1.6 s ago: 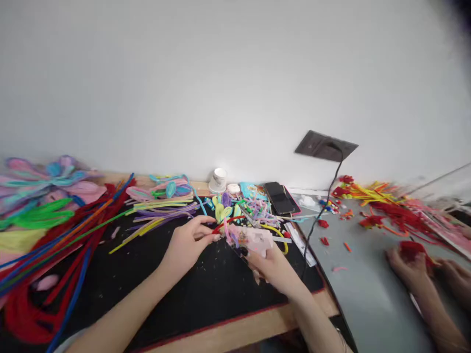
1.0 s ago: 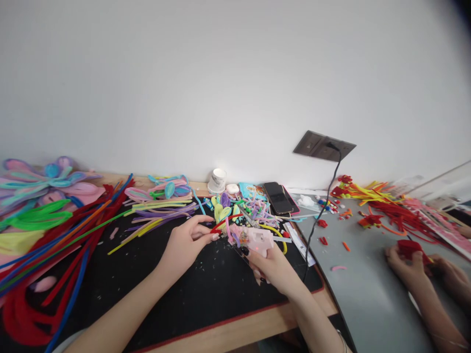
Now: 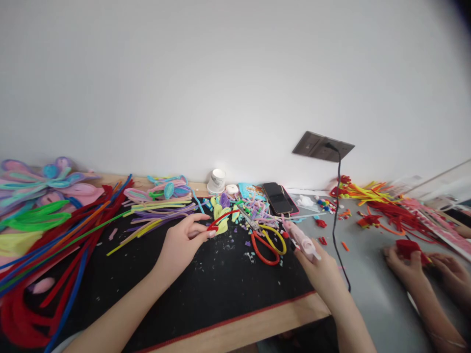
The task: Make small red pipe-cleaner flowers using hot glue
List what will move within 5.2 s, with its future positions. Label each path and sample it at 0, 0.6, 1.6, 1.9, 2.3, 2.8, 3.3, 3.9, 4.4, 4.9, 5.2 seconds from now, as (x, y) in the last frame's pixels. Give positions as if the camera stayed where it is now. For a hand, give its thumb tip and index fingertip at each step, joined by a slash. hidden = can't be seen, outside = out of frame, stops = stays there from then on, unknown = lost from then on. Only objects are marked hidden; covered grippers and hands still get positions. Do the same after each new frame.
pink hot glue gun: (287, 239) (313, 238) (315, 242) stops
left hand: (214, 231)/(208, 221) (217, 233)/(212, 222) (219, 236)/(216, 227) (218, 233)/(214, 225) (215, 228)/(211, 220) (213, 227)/(208, 218) stops

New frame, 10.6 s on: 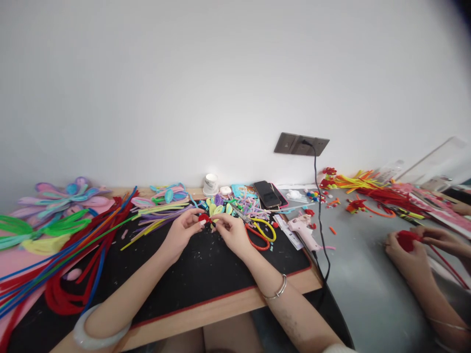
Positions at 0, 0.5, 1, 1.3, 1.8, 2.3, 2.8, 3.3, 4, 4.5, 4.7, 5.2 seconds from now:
right hand: (218, 224)/(209, 219) (219, 223)/(210, 219) (219, 223)/(210, 218) (219, 224)/(210, 219) (218, 224)/(210, 219) (219, 221)/(215, 215) (218, 222)/(210, 219) (219, 222)/(210, 220) (219, 221)/(211, 219) (221, 219)/(217, 216) (222, 218)/(218, 216) (255, 213)/(252, 204)

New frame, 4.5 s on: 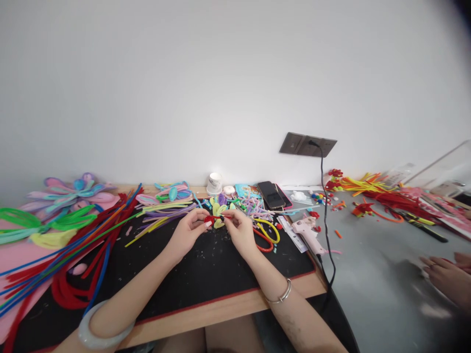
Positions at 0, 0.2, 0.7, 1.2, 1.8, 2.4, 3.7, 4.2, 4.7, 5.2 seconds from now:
pink hot glue gun: (308, 231) (308, 231) (308, 231) (305, 228) (302, 221) (243, 225) stops
right hand: (225, 219)/(221, 216) (225, 218)/(222, 215) (259, 214)/(256, 205) (302, 239)/(312, 228) (293, 232)/(290, 235) (239, 232)/(238, 238) stops

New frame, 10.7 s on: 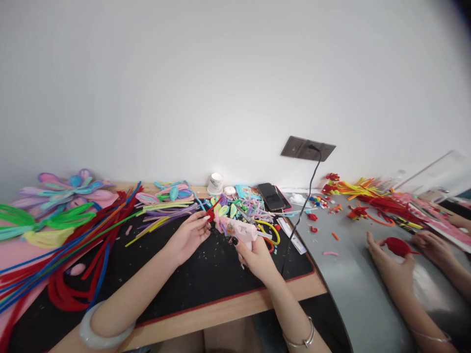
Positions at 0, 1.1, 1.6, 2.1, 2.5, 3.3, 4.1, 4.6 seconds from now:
pink hot glue gun: (241, 231) (239, 233) (240, 232) (284, 224) (303, 221) (313, 230) stops
small red pipe-cleaner flower: (210, 214) (210, 214) (210, 214) (211, 216) (212, 217) (222, 229) (216, 221) (214, 219)
left hand: (208, 220)/(205, 214) (208, 220)/(206, 215) (208, 220)/(205, 215) (208, 220)/(205, 215) (209, 220)/(206, 215) (223, 232)/(219, 227) (215, 222)/(212, 216) (213, 219)/(209, 214)

